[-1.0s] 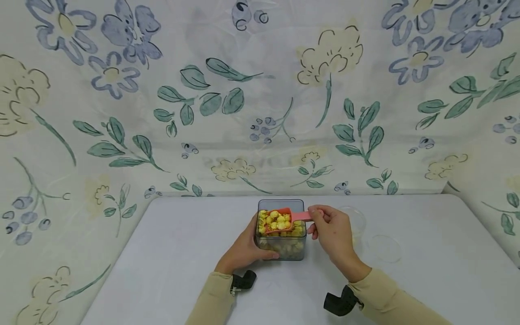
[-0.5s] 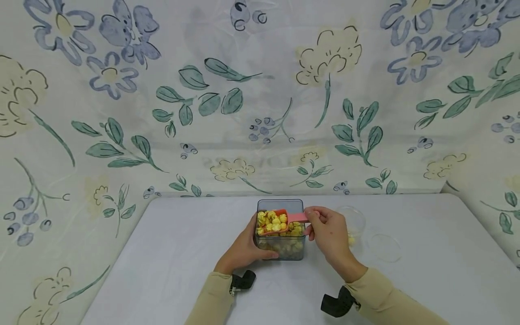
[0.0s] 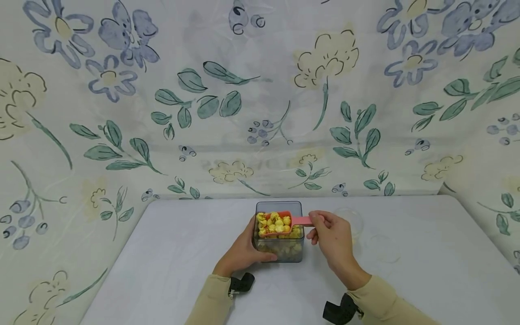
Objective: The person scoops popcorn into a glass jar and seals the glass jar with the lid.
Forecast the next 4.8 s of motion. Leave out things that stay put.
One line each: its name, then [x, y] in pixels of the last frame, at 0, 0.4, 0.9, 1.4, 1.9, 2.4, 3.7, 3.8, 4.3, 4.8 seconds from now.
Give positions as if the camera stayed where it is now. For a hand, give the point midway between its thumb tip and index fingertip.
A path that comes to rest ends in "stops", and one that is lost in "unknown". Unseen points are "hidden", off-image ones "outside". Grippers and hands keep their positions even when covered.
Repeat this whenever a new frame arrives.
pink plastic scoop: [288, 222] [292, 222] [296, 221] [302, 218] [312, 215] [328, 214] [363, 218] [365, 218] [373, 219] [379, 219]
right hand: [296, 211] [301, 213] [306, 212] [313, 209] [324, 206] [339, 207] [376, 212] [378, 212] [387, 213] [393, 213]

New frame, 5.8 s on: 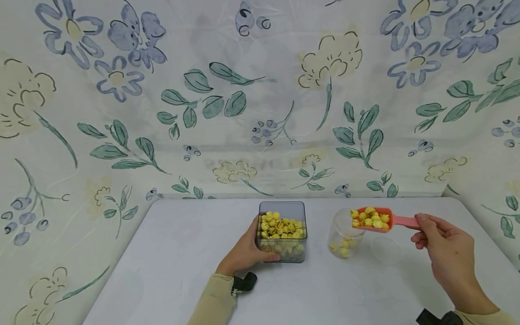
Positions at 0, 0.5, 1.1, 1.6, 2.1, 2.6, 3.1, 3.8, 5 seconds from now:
pink plastic scoop: [387, 219] [389, 220] [390, 220] [389, 219] [390, 217] [390, 219] [385, 213] [368, 210] [341, 208]
right hand: [401, 211] [405, 210] [405, 208] [404, 207] [405, 206] [403, 208] [400, 206] [382, 202] [352, 199]

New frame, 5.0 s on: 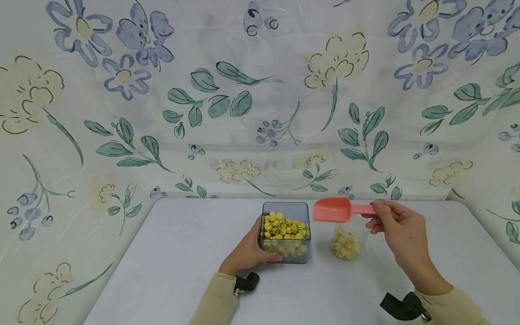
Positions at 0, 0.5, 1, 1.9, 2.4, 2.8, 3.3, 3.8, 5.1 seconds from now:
pink plastic scoop: [345, 209] [332, 209] [320, 210] [306, 213] [302, 216] [298, 218] [292, 222] stops
right hand: [357, 201] [342, 199] [328, 200] [307, 205] [296, 209] [292, 210] [287, 216] [286, 221] [288, 215]

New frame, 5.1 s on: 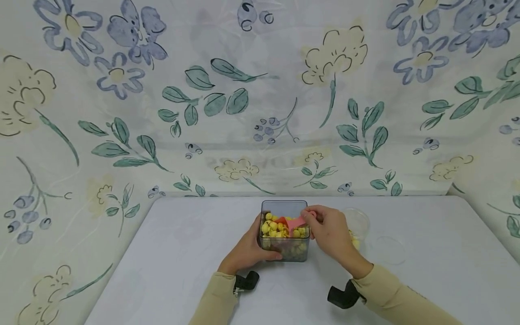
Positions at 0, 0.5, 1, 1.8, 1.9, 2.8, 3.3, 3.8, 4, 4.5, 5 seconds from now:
right hand: [287, 214] [283, 218] [284, 215] [289, 212] [290, 213] [294, 211] [297, 211] [303, 213] [304, 213] [308, 216] [308, 218]

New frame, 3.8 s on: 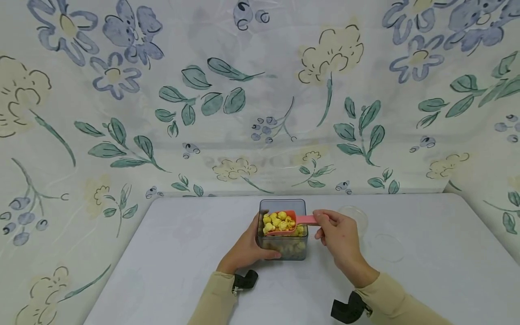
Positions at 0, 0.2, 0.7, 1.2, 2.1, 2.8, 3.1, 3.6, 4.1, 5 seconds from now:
pink plastic scoop: [293, 221] [295, 221] [298, 223] [299, 223] [302, 217] [308, 212] [312, 211] [322, 211] [335, 211] [362, 213]
right hand: [301, 212] [302, 212] [306, 215] [306, 217] [309, 209] [316, 205] [320, 204] [331, 204] [346, 204] [374, 208]

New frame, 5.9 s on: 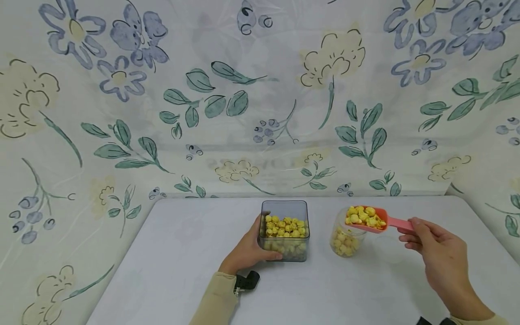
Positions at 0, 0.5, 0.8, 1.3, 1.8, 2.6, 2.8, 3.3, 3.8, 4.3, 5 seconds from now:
pink plastic scoop: [383, 219] [388, 221] [391, 221] [393, 221] [395, 222] [395, 221] [396, 220] [395, 218] [395, 218] [395, 217] [394, 213]
right hand: [396, 215] [402, 215] [405, 215] [408, 215] [411, 215] [411, 214] [412, 213] [410, 209] [410, 207] stops

